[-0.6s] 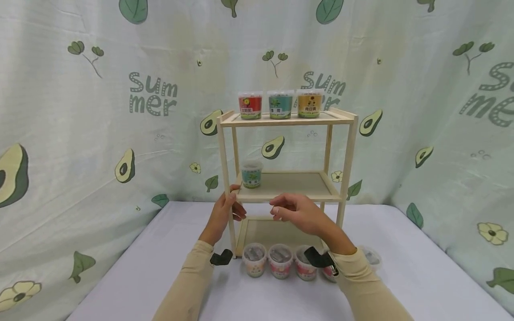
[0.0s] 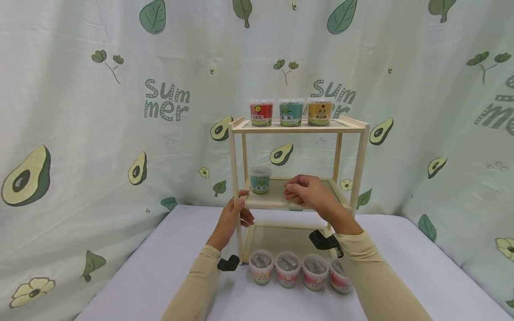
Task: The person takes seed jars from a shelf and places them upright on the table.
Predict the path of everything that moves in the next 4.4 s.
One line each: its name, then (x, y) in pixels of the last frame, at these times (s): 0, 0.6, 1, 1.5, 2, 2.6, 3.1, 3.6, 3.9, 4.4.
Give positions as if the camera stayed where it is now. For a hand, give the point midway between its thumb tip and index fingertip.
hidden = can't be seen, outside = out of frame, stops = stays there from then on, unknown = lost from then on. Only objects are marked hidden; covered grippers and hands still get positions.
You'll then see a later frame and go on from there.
teal-labeled seed jar: (260, 180) (260, 180) (260, 180) (261, 181) (260, 180) (263, 182) (271, 180) (289, 179) (295, 181) (310, 184)
right hand: (288, 188) (272, 170) (265, 168) (260, 173) (260, 173) (263, 173) (269, 169) (288, 171) (297, 173) (311, 177)

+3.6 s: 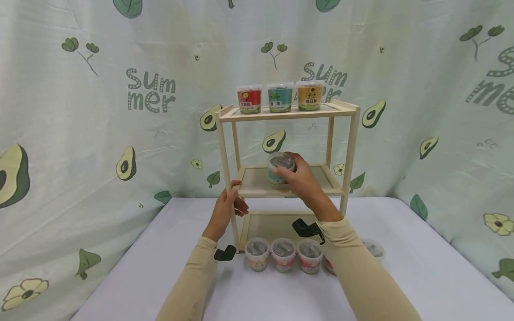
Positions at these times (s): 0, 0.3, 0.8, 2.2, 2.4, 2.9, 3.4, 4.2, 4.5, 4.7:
teal-labeled seed jar: (280, 169) (287, 170) (302, 173) (328, 192) (332, 194) (340, 208) (354, 231) (360, 262) (360, 266) (359, 272)
right hand: (280, 161) (288, 162) (303, 166) (334, 185) (338, 187) (346, 203) (360, 223) (362, 255) (363, 259) (362, 265)

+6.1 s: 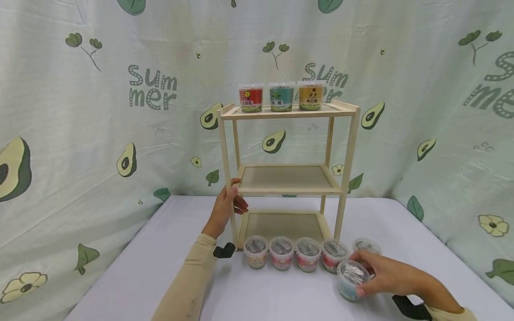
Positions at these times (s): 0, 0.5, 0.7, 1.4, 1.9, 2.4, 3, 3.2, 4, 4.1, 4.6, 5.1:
right hand: (356, 277) (360, 270) (360, 260) (366, 189) (373, 122) (355, 85) (329, 72) (321, 73) (316, 80) stops

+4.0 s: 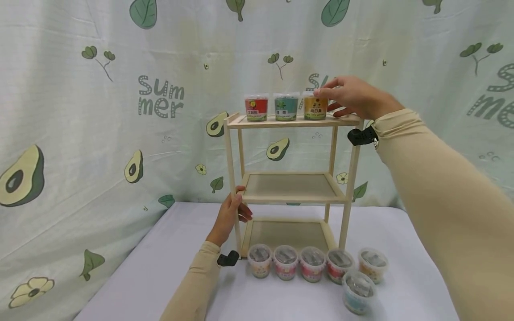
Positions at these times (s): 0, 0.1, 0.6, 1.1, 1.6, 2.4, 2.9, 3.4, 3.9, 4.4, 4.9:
yellow-labeled seed jar: (316, 105) (316, 105) (317, 105) (318, 105) (321, 104) (334, 96) (345, 94) (343, 109) (337, 143) (330, 172) (329, 194)
right hand: (319, 89) (320, 90) (323, 89) (322, 90) (325, 87) (340, 77) (351, 75) (347, 93) (340, 125) (334, 156) (335, 181)

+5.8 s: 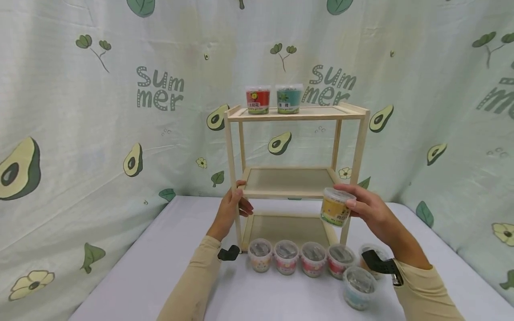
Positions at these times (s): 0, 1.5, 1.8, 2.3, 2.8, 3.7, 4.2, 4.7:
yellow-labeled seed jar: (337, 207) (327, 236) (328, 240) (324, 256) (323, 271) (324, 280) stops
right hand: (346, 195) (333, 223) (332, 230) (325, 247) (323, 264) (324, 277) (325, 282) (325, 285)

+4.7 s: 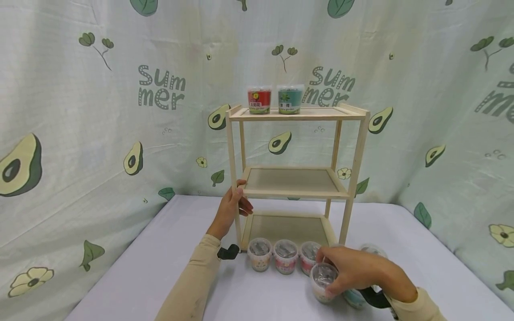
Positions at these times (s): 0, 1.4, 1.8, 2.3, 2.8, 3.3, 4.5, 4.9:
right hand: (324, 283) (326, 280) (321, 266) (310, 238) (317, 226) (322, 204) (332, 80) (309, 82)

